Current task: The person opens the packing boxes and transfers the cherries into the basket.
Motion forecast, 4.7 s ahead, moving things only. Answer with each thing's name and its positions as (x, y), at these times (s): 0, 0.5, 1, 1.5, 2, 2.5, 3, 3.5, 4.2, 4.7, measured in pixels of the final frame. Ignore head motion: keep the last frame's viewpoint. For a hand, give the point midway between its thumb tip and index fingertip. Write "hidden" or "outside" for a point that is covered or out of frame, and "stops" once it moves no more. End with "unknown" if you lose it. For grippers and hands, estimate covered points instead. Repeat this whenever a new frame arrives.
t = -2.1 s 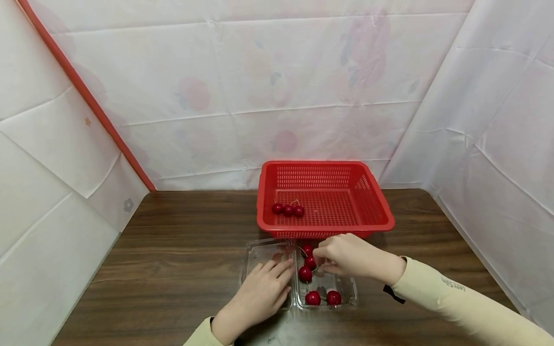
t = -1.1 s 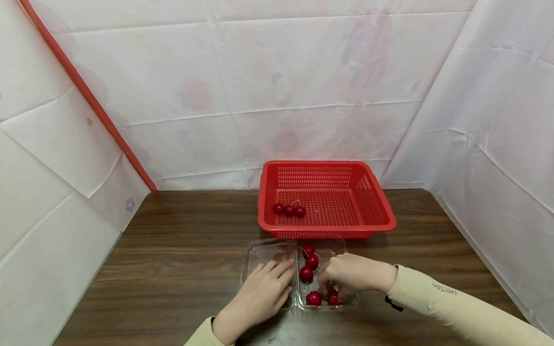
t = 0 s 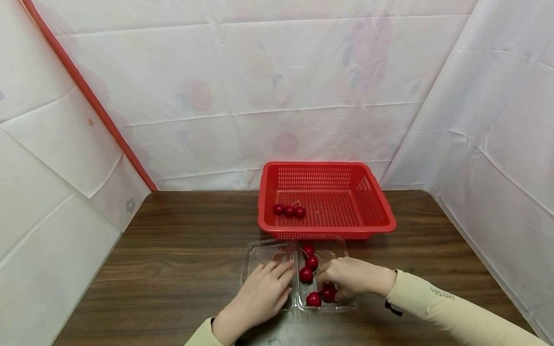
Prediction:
dark red cherry: (329, 294) (327, 293) (325, 292) (324, 285) (324, 268) (324, 257) (322, 247) (320, 238) (314, 224) (312, 218)
right hand: (323, 297) (320, 297) (318, 297) (319, 289) (318, 274) (316, 263) (315, 251) (312, 243) (306, 230) (305, 223)

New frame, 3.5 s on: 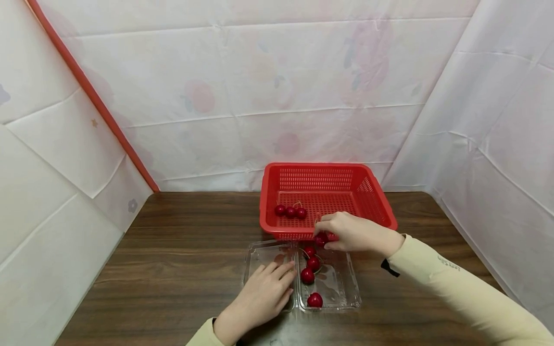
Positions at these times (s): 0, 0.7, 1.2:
dark red cherry: (321, 238) (316, 225) (313, 219)
right hand: (313, 243) (308, 231) (306, 223)

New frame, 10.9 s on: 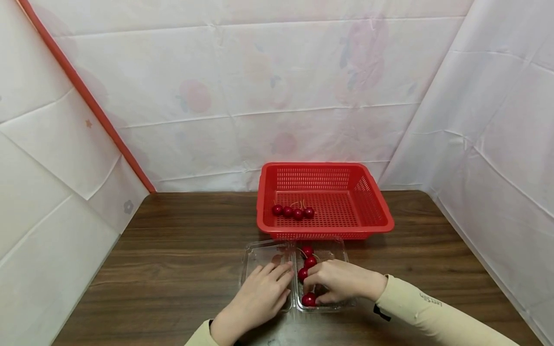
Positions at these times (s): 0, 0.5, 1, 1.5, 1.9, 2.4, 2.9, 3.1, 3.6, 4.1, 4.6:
dark red cherry: (309, 300) (307, 300) (306, 299) (307, 299) (309, 300) (308, 299) (308, 299) (309, 298) (312, 294) (314, 288) (319, 276)
right hand: (306, 300) (304, 301) (303, 301) (301, 304) (302, 305) (303, 305) (302, 304) (302, 302) (304, 297) (307, 290) (311, 278)

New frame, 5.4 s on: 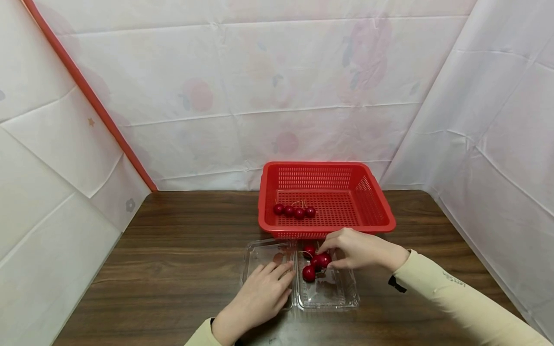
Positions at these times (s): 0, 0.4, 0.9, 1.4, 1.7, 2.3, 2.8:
dark red cherry: (324, 259) (325, 252) (326, 240) (326, 227) (326, 222) (327, 212) (326, 206)
right hand: (317, 262) (318, 256) (319, 243) (319, 230) (319, 224) (320, 215) (319, 209)

